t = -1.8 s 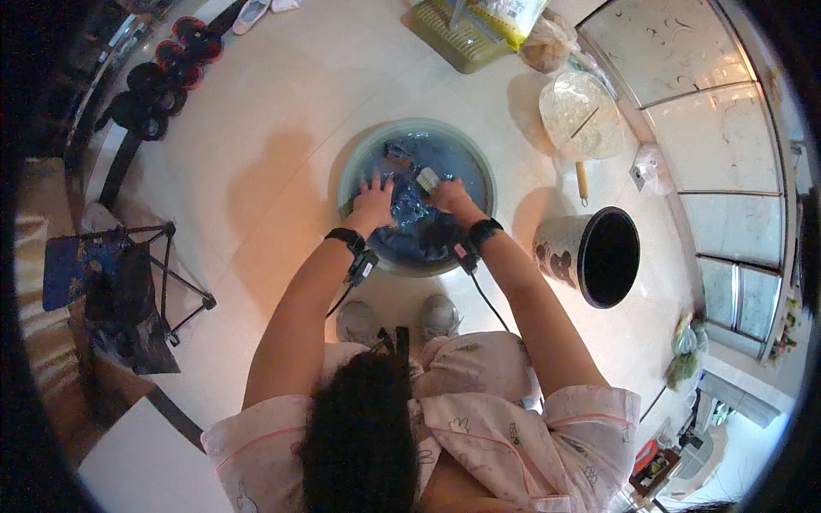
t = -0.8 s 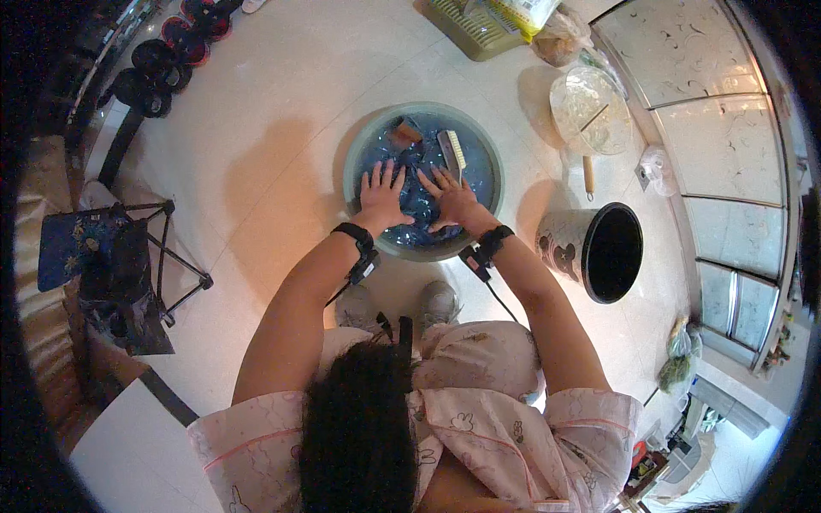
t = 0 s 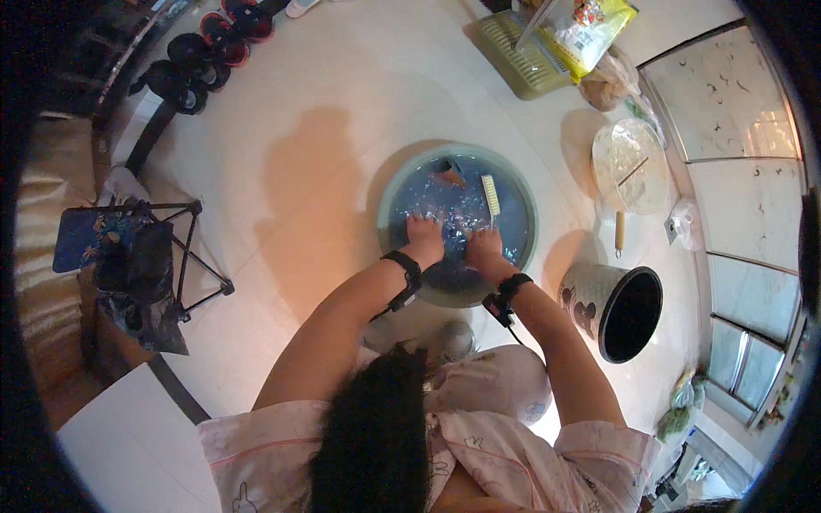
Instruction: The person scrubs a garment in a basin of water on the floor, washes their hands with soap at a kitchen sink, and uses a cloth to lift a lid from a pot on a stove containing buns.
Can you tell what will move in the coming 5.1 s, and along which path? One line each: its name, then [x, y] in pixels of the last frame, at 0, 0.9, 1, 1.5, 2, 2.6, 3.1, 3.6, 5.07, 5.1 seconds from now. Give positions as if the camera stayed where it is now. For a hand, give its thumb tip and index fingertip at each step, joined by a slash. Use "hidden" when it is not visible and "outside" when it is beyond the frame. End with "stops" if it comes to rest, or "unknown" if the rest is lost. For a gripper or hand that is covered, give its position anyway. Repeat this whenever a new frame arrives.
blue denim jeans: [457, 221] [446, 226] [443, 228] [452, 222] [459, 220] [457, 222] [458, 229] [478, 218] stops
left hand: [434, 251]/[436, 213] [420, 215]/[420, 211] [423, 212]/[422, 206] [425, 255]/[441, 225] [440, 242]/[443, 239] [432, 247]/[439, 240] [433, 239]/[440, 221] [482, 239]/[467, 247] unknown
right hand: [465, 265]/[464, 219] [458, 240]/[463, 231] [457, 243]/[461, 234] [468, 236]/[466, 230] [472, 247]/[459, 231] [466, 255]/[465, 245] [470, 251]/[472, 243] [494, 244]/[497, 258] unknown

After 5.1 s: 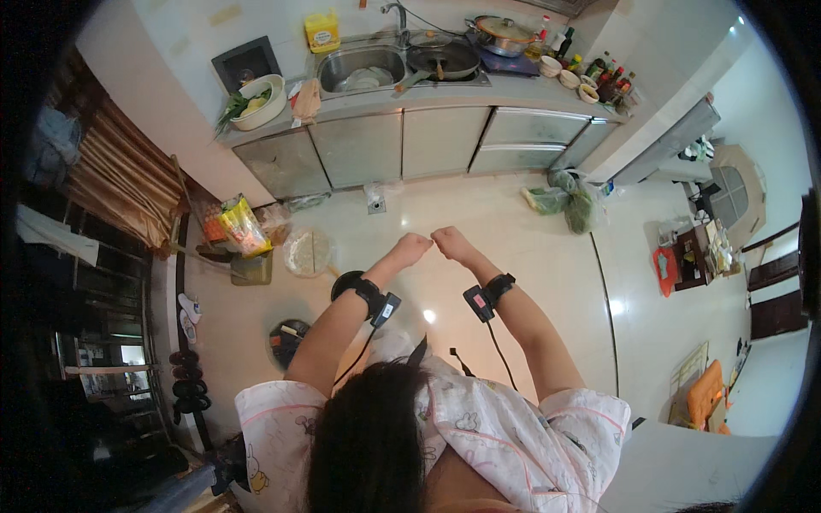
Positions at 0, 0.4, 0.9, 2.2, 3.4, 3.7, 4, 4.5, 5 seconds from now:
left hand: [432, 241]/[424, 253] [414, 146]/[406, 154] [396, 82]/[393, 92] [386, 57]/[386, 62] [379, 57]/[383, 57] [377, 51]/[382, 52] [381, 44]/[387, 46] [389, 54]/[390, 54] [385, 44]/[387, 46]
right hand: [432, 232]/[437, 246] [414, 140]/[418, 154] [404, 74]/[407, 83] [402, 44]/[401, 48] [380, 56]/[380, 62] [376, 57]/[377, 64] [377, 57]/[378, 62] [388, 42]/[388, 45] [401, 41]/[398, 43]

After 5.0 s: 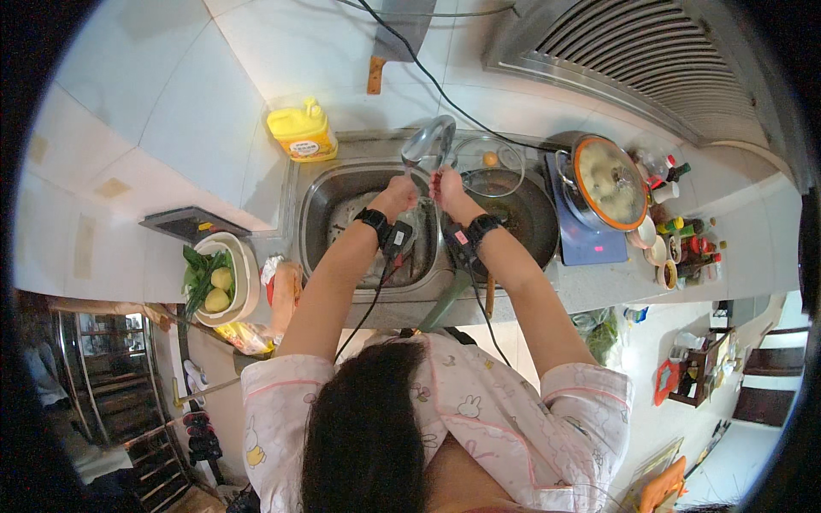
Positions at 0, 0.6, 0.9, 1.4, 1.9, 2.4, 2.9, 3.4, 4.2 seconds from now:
crumpled white tissue: [272, 267] [272, 267] [272, 267] [272, 267] [272, 267] [272, 267] [272, 267] [269, 269] [290, 255]
left hand: [412, 177]/[414, 183] [408, 187]/[414, 195] [405, 202]/[413, 206] [392, 207]/[400, 210] [385, 242]/[380, 245] [379, 247]/[382, 244] [298, 280]/[288, 276] [311, 295]/[301, 281] [288, 244]/[296, 240]
right hand: [439, 169]/[434, 175] [411, 179]/[407, 188] [430, 180]/[422, 185] [437, 180]/[429, 194] [401, 227]/[403, 221] [375, 245]/[372, 228] [309, 260]/[312, 264] [283, 258]/[284, 252] [302, 243]/[305, 241]

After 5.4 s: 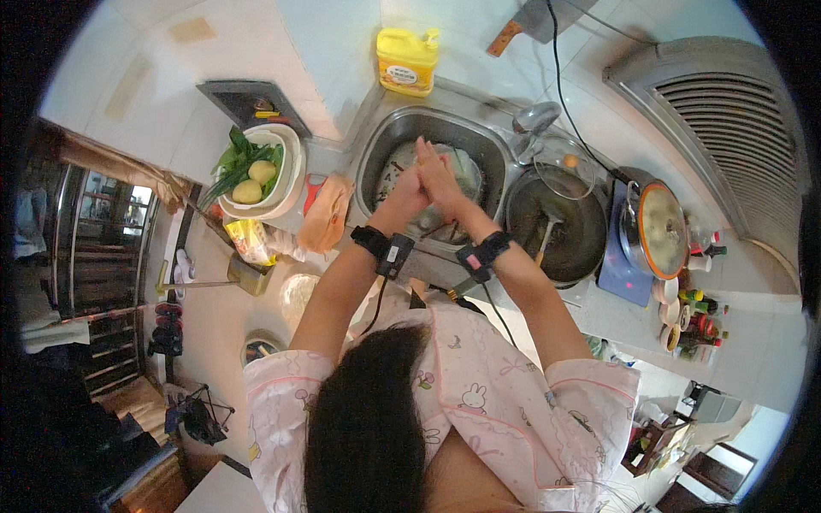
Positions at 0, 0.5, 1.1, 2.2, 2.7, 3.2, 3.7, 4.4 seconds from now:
crumpled white tissue: hidden [440, 187] [422, 186] [327, 164] [327, 164] [334, 162] [335, 156] [262, 293]
left hand: [423, 158]/[436, 159] [450, 195]/[458, 186] [414, 162]/[439, 169] [334, 199]/[337, 207] [378, 180]/[377, 192] [323, 202]/[327, 205] [309, 223]/[314, 225] [265, 309]/[268, 308]
right hand: [430, 162]/[429, 137] [456, 196]/[446, 178] [432, 195]/[425, 187] [353, 160]/[355, 167] [439, 187]/[440, 201] [344, 168]/[349, 159] [345, 155]/[351, 152] [268, 289]/[271, 284]

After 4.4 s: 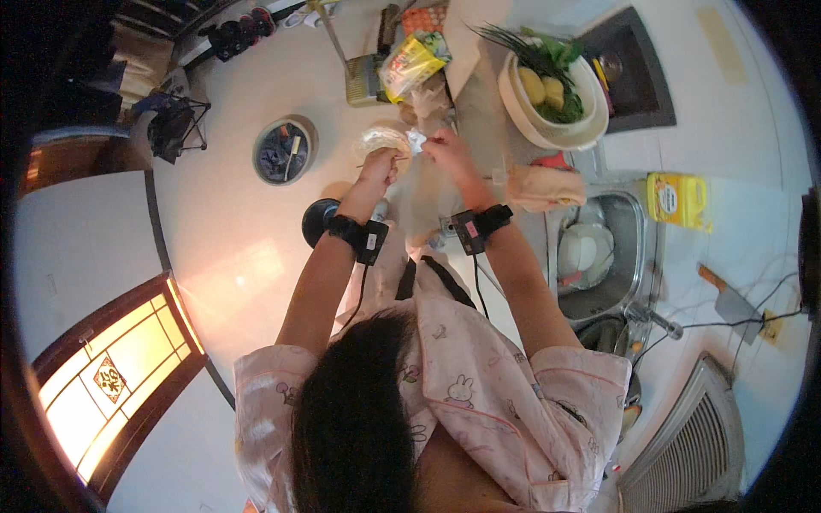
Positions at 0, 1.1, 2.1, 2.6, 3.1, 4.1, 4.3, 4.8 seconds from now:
left hand: [397, 151]/[400, 154] [395, 72]/[397, 76] [512, 316]/[498, 317] [413, 486]/[410, 483] [374, 511]/[375, 509] outside outside outside
right hand: [425, 145]/[428, 143] [422, 62]/[425, 64] [517, 321]/[504, 326] [415, 476]/[410, 475] [373, 506]/[372, 504] outside outside outside

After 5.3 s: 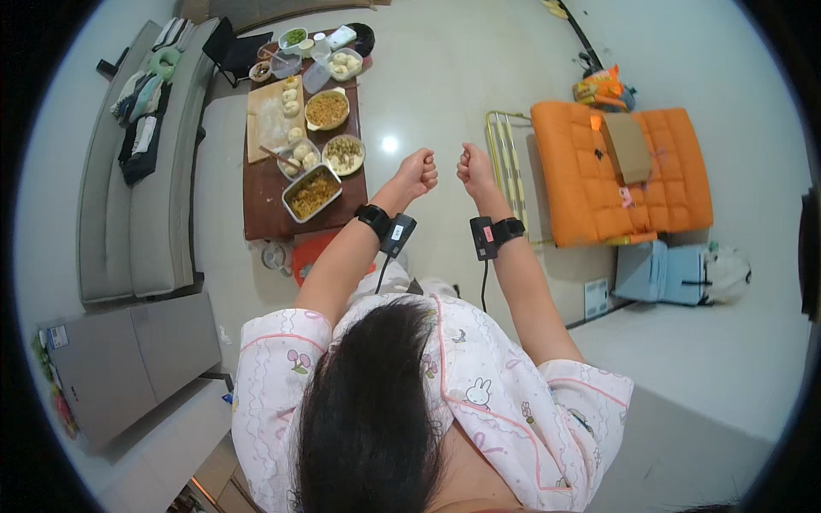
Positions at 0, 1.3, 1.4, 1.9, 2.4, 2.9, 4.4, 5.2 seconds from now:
white tissue sheet: hidden hidden hidden [354, 49] [345, 44] [336, 33] [360, 20] [416, 23]
left hand: [432, 153]/[424, 162] [363, 26]/[364, 27] [361, 27]/[362, 28] [361, 37]/[365, 36] [354, 41]/[358, 40] [357, 39]/[361, 37] [354, 29]/[354, 23] [405, 37]/[400, 29]
right hand: [465, 145]/[471, 158] [369, 10]/[372, 12] [366, 12]/[368, 14] [352, 45]/[351, 43] [344, 40]/[345, 39] [334, 31]/[335, 29] [362, 10]/[367, 14] [401, 19]/[406, 26]

